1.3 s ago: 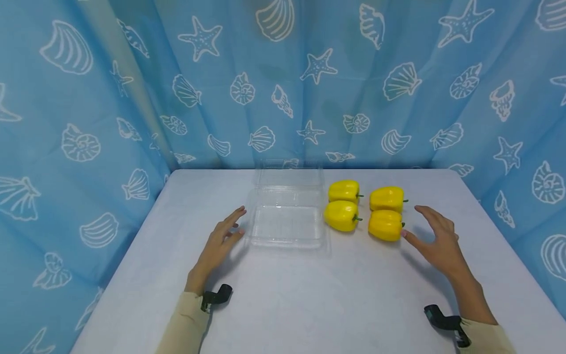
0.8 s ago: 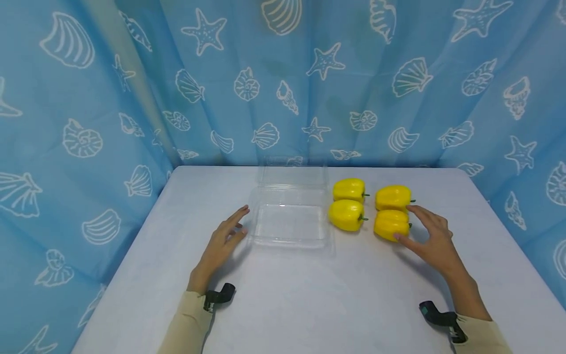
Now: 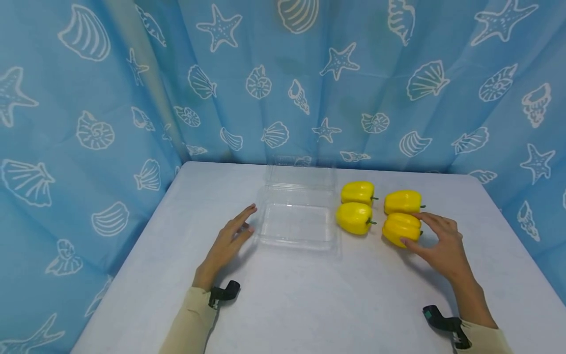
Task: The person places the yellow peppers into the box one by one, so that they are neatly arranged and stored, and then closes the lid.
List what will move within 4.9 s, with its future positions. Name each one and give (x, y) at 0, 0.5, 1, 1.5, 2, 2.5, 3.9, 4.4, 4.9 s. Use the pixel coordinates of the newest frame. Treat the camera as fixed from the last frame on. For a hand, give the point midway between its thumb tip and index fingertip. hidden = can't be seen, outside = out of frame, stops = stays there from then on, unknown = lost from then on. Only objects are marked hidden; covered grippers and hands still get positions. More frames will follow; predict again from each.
yellow bell pepper: (402, 230) (401, 225) (400, 220) (395, 216) (382, 211) (369, 206) (338, 199) (329, 199) (319, 199)
right hand: (407, 225) (407, 221) (406, 216) (401, 212) (387, 207) (374, 204) (342, 197) (334, 196) (324, 196)

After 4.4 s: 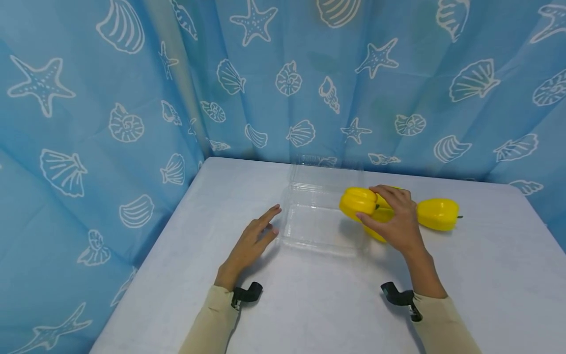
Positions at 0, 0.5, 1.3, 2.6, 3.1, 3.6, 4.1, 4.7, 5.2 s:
yellow bell pepper: (358, 204) (348, 202) (333, 202) (313, 203) (313, 204) (309, 206) (304, 205) stops
right hand: (365, 201) (354, 200) (339, 199) (319, 201) (317, 202) (313, 202) (308, 200) (305, 200) (311, 199)

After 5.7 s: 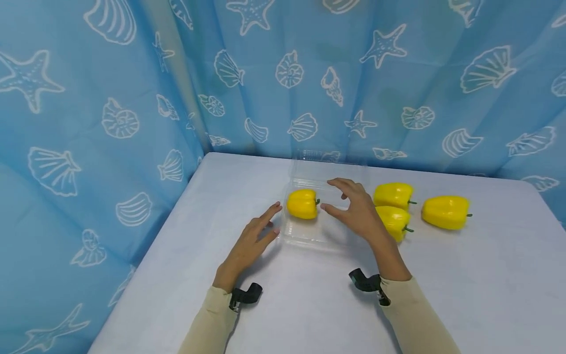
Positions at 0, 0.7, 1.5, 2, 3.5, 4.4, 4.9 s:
right hand: (327, 194) (344, 195) (359, 197) (368, 199) (390, 210) (395, 216) (401, 215)

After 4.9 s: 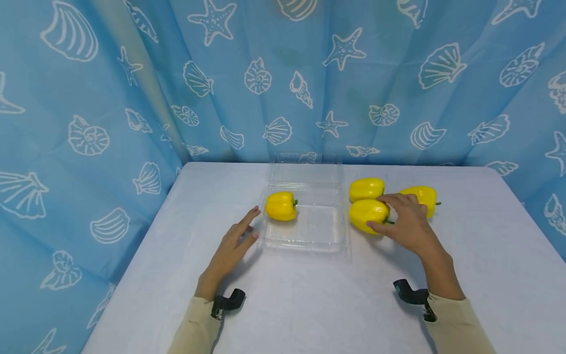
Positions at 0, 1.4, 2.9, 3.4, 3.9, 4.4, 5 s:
yellow bell pepper: (369, 215) (366, 201) (337, 197) (328, 196) (321, 196) (318, 200) (317, 203)
right hand: (373, 209) (371, 197) (343, 193) (335, 192) (327, 193) (324, 195) (322, 199)

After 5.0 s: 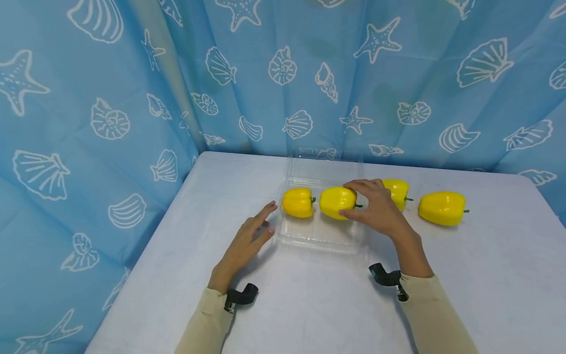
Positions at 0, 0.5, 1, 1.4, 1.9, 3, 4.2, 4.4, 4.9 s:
right hand: (343, 198) (343, 202) (348, 197) (363, 193) (382, 193) (440, 194) (447, 200) stops

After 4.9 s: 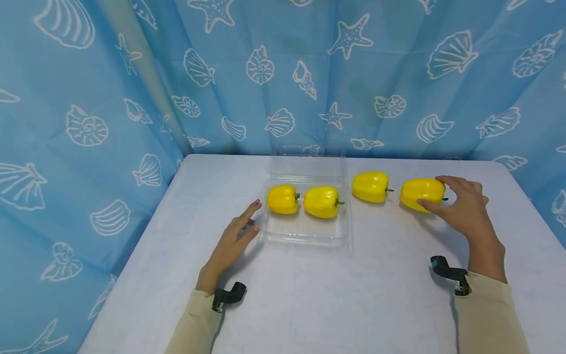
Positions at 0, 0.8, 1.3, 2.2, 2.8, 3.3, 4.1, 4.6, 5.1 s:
yellow bell pepper: (423, 195) (423, 189) (417, 186) (407, 186) (399, 185) (391, 185) (382, 184) (377, 185) (373, 185)
right hand: (426, 187) (428, 182) (422, 180) (413, 180) (405, 180) (398, 181) (388, 181) (384, 182) (379, 182)

